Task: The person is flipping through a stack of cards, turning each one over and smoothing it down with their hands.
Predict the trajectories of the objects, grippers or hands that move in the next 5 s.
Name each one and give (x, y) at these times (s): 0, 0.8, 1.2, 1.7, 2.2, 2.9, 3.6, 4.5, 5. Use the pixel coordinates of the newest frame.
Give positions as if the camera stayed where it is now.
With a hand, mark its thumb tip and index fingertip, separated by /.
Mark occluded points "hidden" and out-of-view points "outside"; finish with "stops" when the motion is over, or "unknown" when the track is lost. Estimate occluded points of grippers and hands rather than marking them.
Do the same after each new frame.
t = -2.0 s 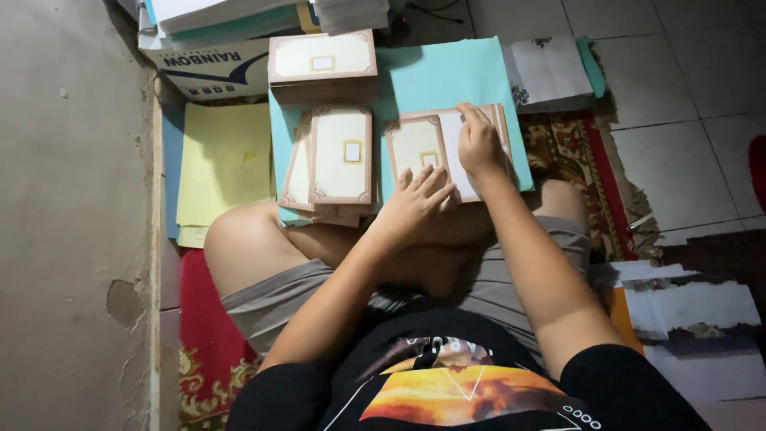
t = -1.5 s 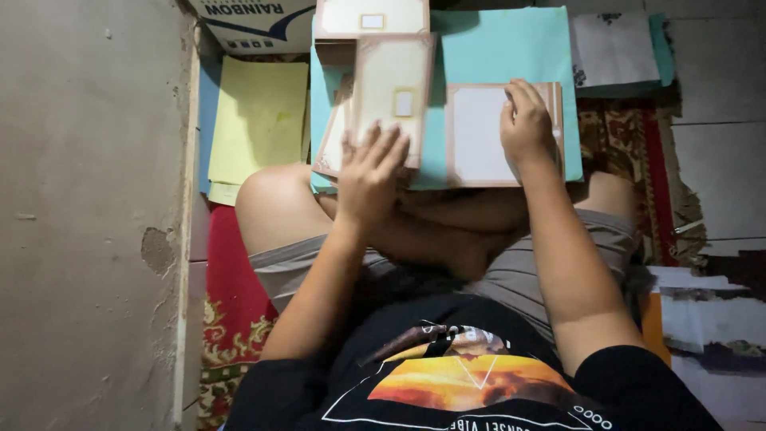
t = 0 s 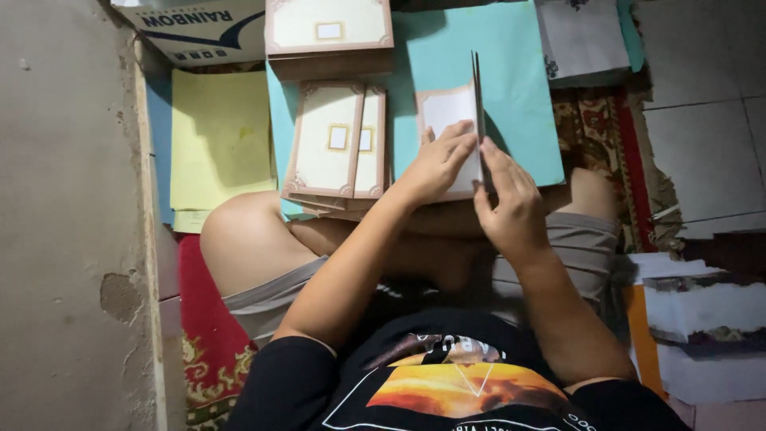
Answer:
cream card with brown border: (455, 134) (445, 139) (432, 142) (428, 148) (428, 149) (425, 141) (427, 146) stops
stack of unfolded brown-bordered cards: (479, 120) (529, 138) stops
left hand: (471, 143)/(481, 137) (436, 150)/(420, 96) (445, 141)/(451, 106) (449, 149)/(445, 108) (445, 154)/(442, 111) (456, 127)/(445, 87) (448, 139)/(444, 98) (460, 127)/(456, 87) (449, 162)/(440, 121)
right hand: (476, 183)/(483, 144) (464, 180)/(458, 150) (477, 181)/(455, 148) (468, 150)/(453, 113) (463, 141)/(455, 105) (470, 172)/(462, 134) (469, 183)/(464, 146) (476, 181)/(468, 143) (459, 136)/(447, 102)

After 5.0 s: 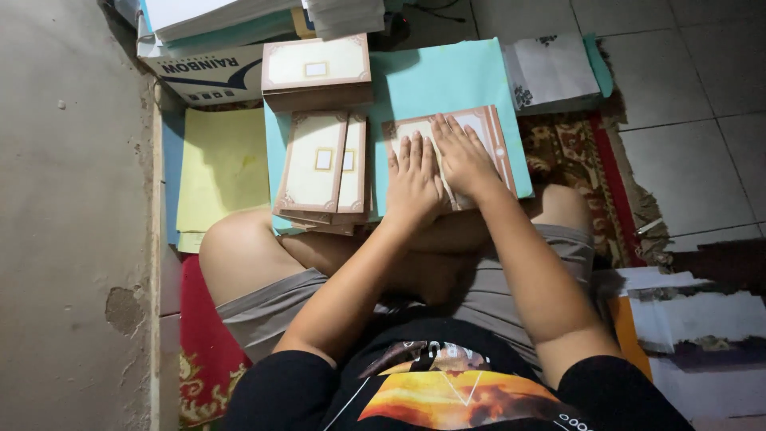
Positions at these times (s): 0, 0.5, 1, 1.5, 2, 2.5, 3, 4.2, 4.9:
cream card with brown border: (416, 165) (416, 161) (415, 160) (423, 163) (395, 152) (329, 164) stops
cream card with brown border: hidden hidden hidden hidden hidden hidden hidden (465, 130) (470, 145)
stack of unfolded brown-bordered cards: (500, 151) (500, 151) (500, 151) (500, 151) (500, 151) (500, 151) (501, 145) (481, 141) (500, 151)
left hand: (436, 177)/(426, 141) (437, 169)/(427, 133) (437, 167)/(423, 133) (460, 225)/(460, 180) (406, 199)/(427, 178) (421, 194)/(434, 177) (467, 216)/(463, 163) (456, 161)/(462, 170) (450, 168)/(453, 159)
right hand: (446, 154)/(433, 123) (457, 198)/(441, 162) (441, 131)/(446, 98) (484, 160)/(480, 137) (489, 159)/(484, 138) (485, 163)/(482, 142) (501, 159)/(504, 149) (454, 198)/(486, 146) (470, 189)/(466, 175)

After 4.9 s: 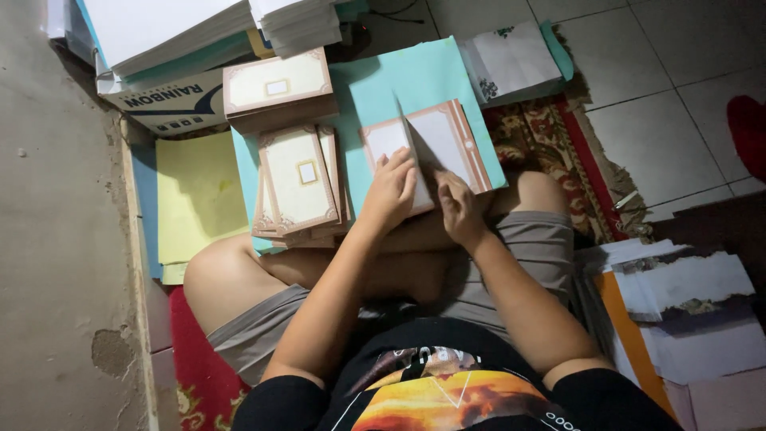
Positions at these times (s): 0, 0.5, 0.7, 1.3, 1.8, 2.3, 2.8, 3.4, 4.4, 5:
cream card with brown border: (405, 165) (389, 166) (387, 165) (384, 173) (384, 173) (385, 171) (386, 176) (382, 177) (385, 169) (386, 169)
left hand: (416, 171)/(419, 161) (379, 163)/(371, 131) (402, 169)/(392, 145) (405, 169)/(396, 134) (405, 166)/(392, 133) (403, 164)/(392, 130) (407, 151)/(399, 119) (400, 161)/(390, 130) stops
right hand: (439, 189)/(433, 175) (423, 190)/(414, 169) (425, 192)/(411, 170) (417, 164)/(398, 133) (431, 189)/(409, 158) (415, 156)/(396, 125) (431, 200)/(420, 169) (409, 157)/(400, 127) (431, 197)/(411, 163) (413, 152)/(404, 123)

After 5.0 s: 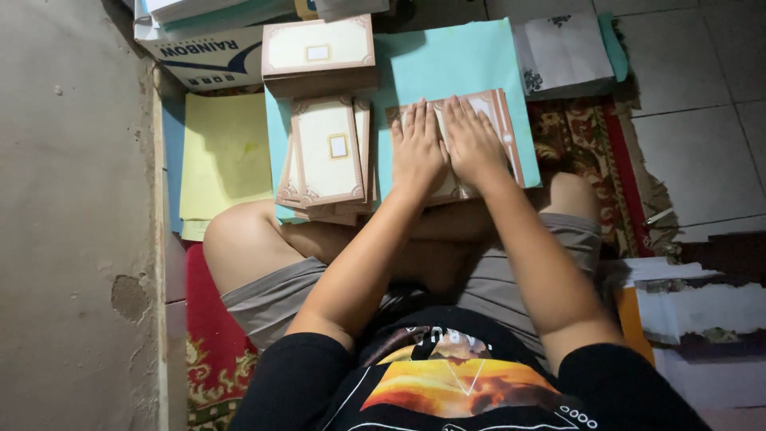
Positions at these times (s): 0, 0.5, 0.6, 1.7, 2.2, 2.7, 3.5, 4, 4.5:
cream card with brown border: (420, 152) (421, 149) (424, 147) (336, 152) (324, 154) stops
cream card with brown border: (475, 134) (475, 134) (475, 134) (475, 134) (475, 134) (466, 133) (399, 162) (425, 137) (419, 148)
stack of unfolded brown-bordered cards: (509, 138) (509, 138) (509, 138) (509, 138) (509, 138) (510, 131) (456, 135) (501, 141) (501, 141)
left hand: (440, 146)/(430, 107) (451, 185)/(454, 154) (440, 196)/(458, 165) (363, 215)/(368, 176) (472, 196)/(464, 147) (471, 201)/(457, 146) (449, 148)/(463, 144) (448, 151)/(436, 137) (420, 145)/(408, 97)
right hand: (451, 137)/(445, 105) (459, 154)/(458, 124) (462, 155)/(460, 124) (472, 162)/(464, 133) (485, 161)/(478, 141) (511, 154)/(517, 136) (447, 184)/(455, 144) (465, 189)/(454, 145) (453, 176)/(448, 154)

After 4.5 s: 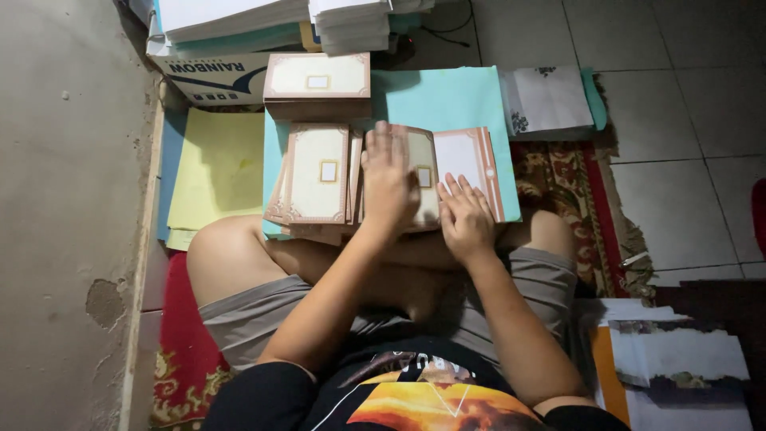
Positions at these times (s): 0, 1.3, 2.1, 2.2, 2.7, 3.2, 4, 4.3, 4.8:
cream card with brown border: (407, 177) (407, 185) (402, 192) (404, 191) (408, 187) (408, 185) stops
left hand: (412, 174)/(403, 128) (424, 182)/(415, 150) (427, 179)/(422, 149) (433, 170)/(429, 142) (425, 172)/(419, 136) (425, 170)/(420, 137) (430, 170)/(423, 134) (428, 165)/(422, 134) (432, 176)/(439, 149)
right hand: (442, 206)/(438, 184) (442, 186)/(427, 154) (441, 230)/(431, 199) (444, 231)/(435, 201) (436, 161)/(432, 130) (447, 231)/(437, 194) (451, 216)/(436, 180) (445, 187)/(431, 152) (452, 187)/(448, 157)

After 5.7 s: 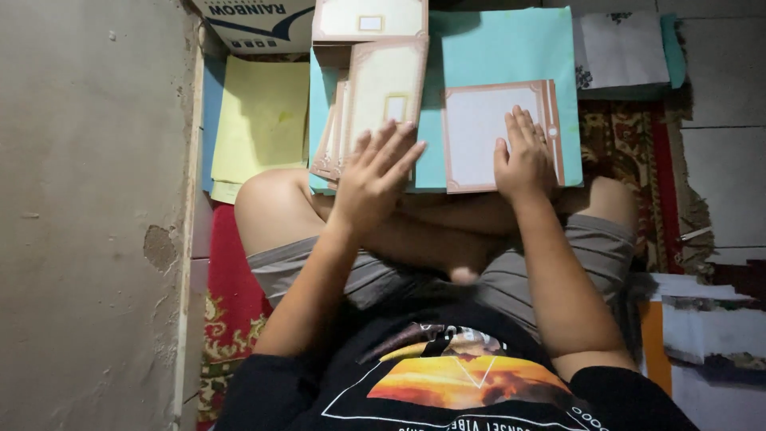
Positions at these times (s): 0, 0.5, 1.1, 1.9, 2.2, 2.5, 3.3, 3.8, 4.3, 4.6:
cream card with brown border: (384, 105) (362, 126) stops
cream card with brown border: (491, 136) (491, 136) (497, 133) (500, 129) (479, 129) (485, 129) (454, 129) (447, 129) (443, 132) (441, 135)
stack of unfolded brown-bordered cards: (552, 132) (552, 132) (545, 127) (534, 116) (498, 118) (529, 121) (519, 125) stops
left hand: (409, 165)/(427, 143) (488, 154)/(501, 127) (492, 158)/(487, 118) (492, 143)/(495, 125) (482, 127)/(495, 119) (490, 129)/(496, 121) (482, 133)/(478, 98) (472, 140)/(468, 102) (469, 141)/(459, 101) (468, 139)/(457, 101)
right hand: (500, 141)/(508, 115) (503, 141)/(511, 123) (534, 145)/(555, 127) (537, 168)/(538, 126) (489, 178)/(497, 132) (523, 149)/(537, 123) (490, 164)/(482, 131) (486, 123)/(471, 85) (486, 157)/(474, 119) (482, 118)/(477, 83)

